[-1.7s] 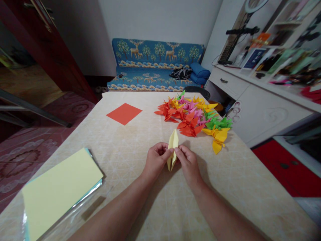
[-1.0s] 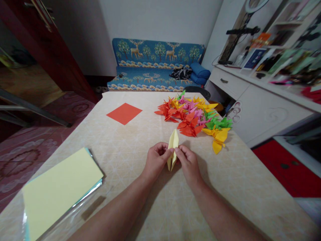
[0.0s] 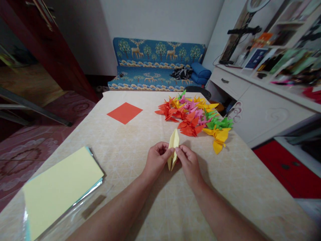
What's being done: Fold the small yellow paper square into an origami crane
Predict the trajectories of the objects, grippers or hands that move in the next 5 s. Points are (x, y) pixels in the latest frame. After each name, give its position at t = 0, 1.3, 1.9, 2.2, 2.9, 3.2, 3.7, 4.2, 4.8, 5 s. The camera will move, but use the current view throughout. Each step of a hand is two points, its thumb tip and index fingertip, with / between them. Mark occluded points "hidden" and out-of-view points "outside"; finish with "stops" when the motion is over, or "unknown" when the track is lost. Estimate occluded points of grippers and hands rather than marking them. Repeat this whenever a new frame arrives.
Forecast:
right hand: (177, 148)/(177, 154) (176, 149)/(178, 156) (176, 149)/(178, 156) (176, 149)/(178, 156) (177, 149)/(177, 155) (176, 149)/(176, 153) (177, 148)/(182, 145) (178, 150)/(177, 150) stops

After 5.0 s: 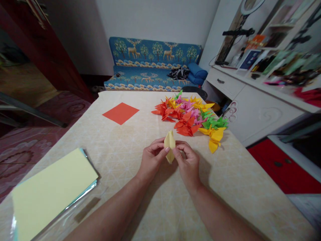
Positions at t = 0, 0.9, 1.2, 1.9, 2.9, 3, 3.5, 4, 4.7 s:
pale yellow folded paper: (170, 146) (170, 147) (170, 148) (171, 150) (169, 148) (169, 148) (170, 147) (179, 153) (176, 155)
left hand: (170, 148)/(172, 148) (171, 150)/(171, 152) (170, 151)/(170, 153) (170, 152)/(170, 152) (168, 149)/(168, 149) (168, 149)/(168, 149) (170, 150)/(168, 150) (172, 157)/(175, 157) (169, 155)/(173, 157)

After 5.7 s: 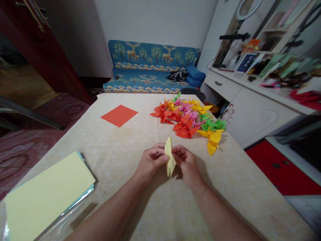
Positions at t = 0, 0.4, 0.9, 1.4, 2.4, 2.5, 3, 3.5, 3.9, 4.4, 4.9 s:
pale yellow folded paper: (170, 158) (167, 153) (165, 154) (166, 152) (168, 153) (167, 153) (168, 154) (170, 152) (170, 152) (169, 150) (170, 149)
left hand: (170, 156)/(170, 158) (166, 153)/(168, 150) (167, 151)/(169, 149) (165, 150)/(167, 148) (167, 151)/(167, 151) (166, 151)/(167, 151) (167, 152)/(167, 151) (167, 151)/(165, 146) (170, 154)/(168, 154) (169, 155)/(171, 154) (170, 155)/(173, 151)
right hand: (171, 155)/(172, 153) (172, 156)/(172, 153) (170, 158)/(172, 149) (169, 159)/(175, 146) (174, 151)/(173, 151) (174, 152)/(173, 151) (171, 154)/(172, 153) (174, 152)/(175, 157) (175, 151)/(175, 156) (173, 154)/(171, 155) (173, 153)/(171, 152)

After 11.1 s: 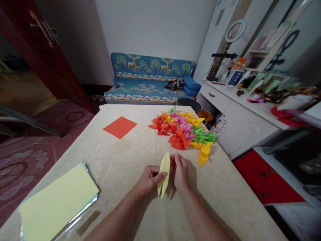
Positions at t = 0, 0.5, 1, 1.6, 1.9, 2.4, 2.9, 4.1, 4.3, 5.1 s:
pale yellow folded paper: (164, 174) (159, 165) (164, 170) (163, 164) (162, 163) (158, 162) stops
left hand: (168, 173)/(163, 182) (160, 163)/(161, 169) (167, 171)/(164, 176) (164, 166)/(163, 173) (163, 165)/(162, 170) (159, 161)/(161, 167) (156, 162)/(160, 165) (157, 164)/(161, 165) (158, 165)/(162, 164) (156, 165)/(155, 151)
right hand: (176, 155)/(171, 160) (163, 157)/(162, 163) (169, 156)/(169, 164) (170, 157)/(171, 152) (164, 160)/(164, 159) (161, 162)/(158, 160) (162, 164)/(155, 161) (163, 164)/(156, 159) (163, 165)/(156, 160) (162, 161)/(162, 163)

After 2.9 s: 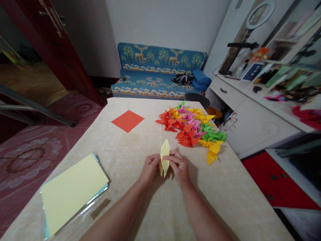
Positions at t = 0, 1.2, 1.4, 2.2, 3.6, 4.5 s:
pale yellow folded paper: (165, 158) (165, 156) (166, 156) (166, 156) (173, 154) (167, 159)
left hand: (163, 157)/(168, 161) (165, 160)/(169, 161) (165, 161)/(170, 160) (163, 161)/(163, 147) (167, 163)/(172, 156) (167, 158)/(169, 161)
right hand: (169, 160)/(163, 157) (171, 160)/(164, 155) (170, 161)/(163, 156) (170, 157)/(169, 159) (171, 157)/(171, 159) (168, 159)/(168, 157)

